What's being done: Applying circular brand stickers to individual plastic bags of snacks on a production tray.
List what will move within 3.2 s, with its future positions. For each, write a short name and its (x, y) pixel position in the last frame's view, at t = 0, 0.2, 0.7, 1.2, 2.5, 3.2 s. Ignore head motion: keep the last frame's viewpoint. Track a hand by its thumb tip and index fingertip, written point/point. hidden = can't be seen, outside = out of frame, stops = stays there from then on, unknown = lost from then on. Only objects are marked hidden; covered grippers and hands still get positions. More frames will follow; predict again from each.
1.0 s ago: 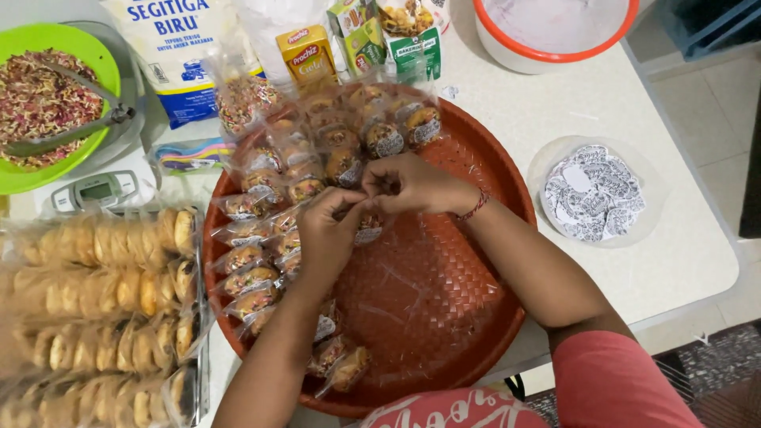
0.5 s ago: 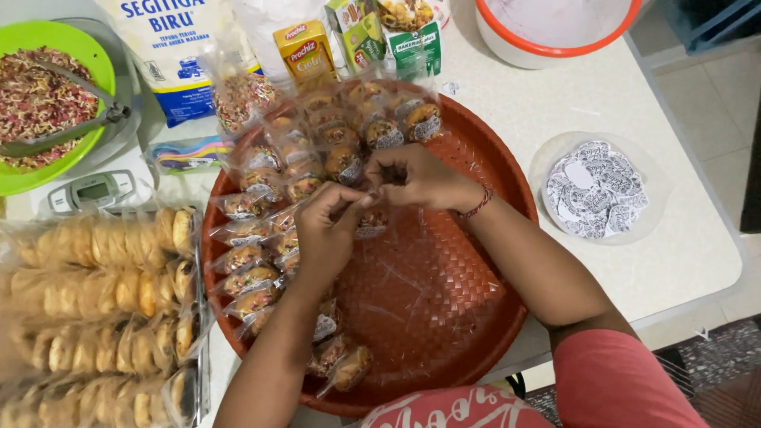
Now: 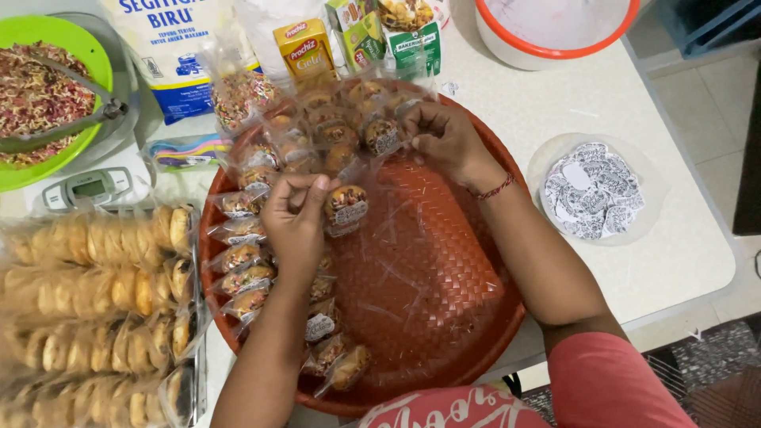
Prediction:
clear snack bag with sprinkled pastry and sticker: (345, 206) (339, 197) (331, 194) (342, 197) (358, 194) (351, 185)
thin clear adhesive backing strip: (380, 162) (395, 139) (395, 198) hidden hidden hidden
left hand: (323, 176)/(322, 178) (310, 172)/(308, 176) (292, 176)/(290, 179) (301, 171)/(296, 170) (351, 184)/(341, 169) (329, 176)/(328, 174)
right hand: (411, 144)/(410, 140) (424, 126)/(426, 124) (405, 171)/(399, 169) (404, 169)/(394, 169) (363, 182)/(351, 163) (360, 168)/(358, 160)

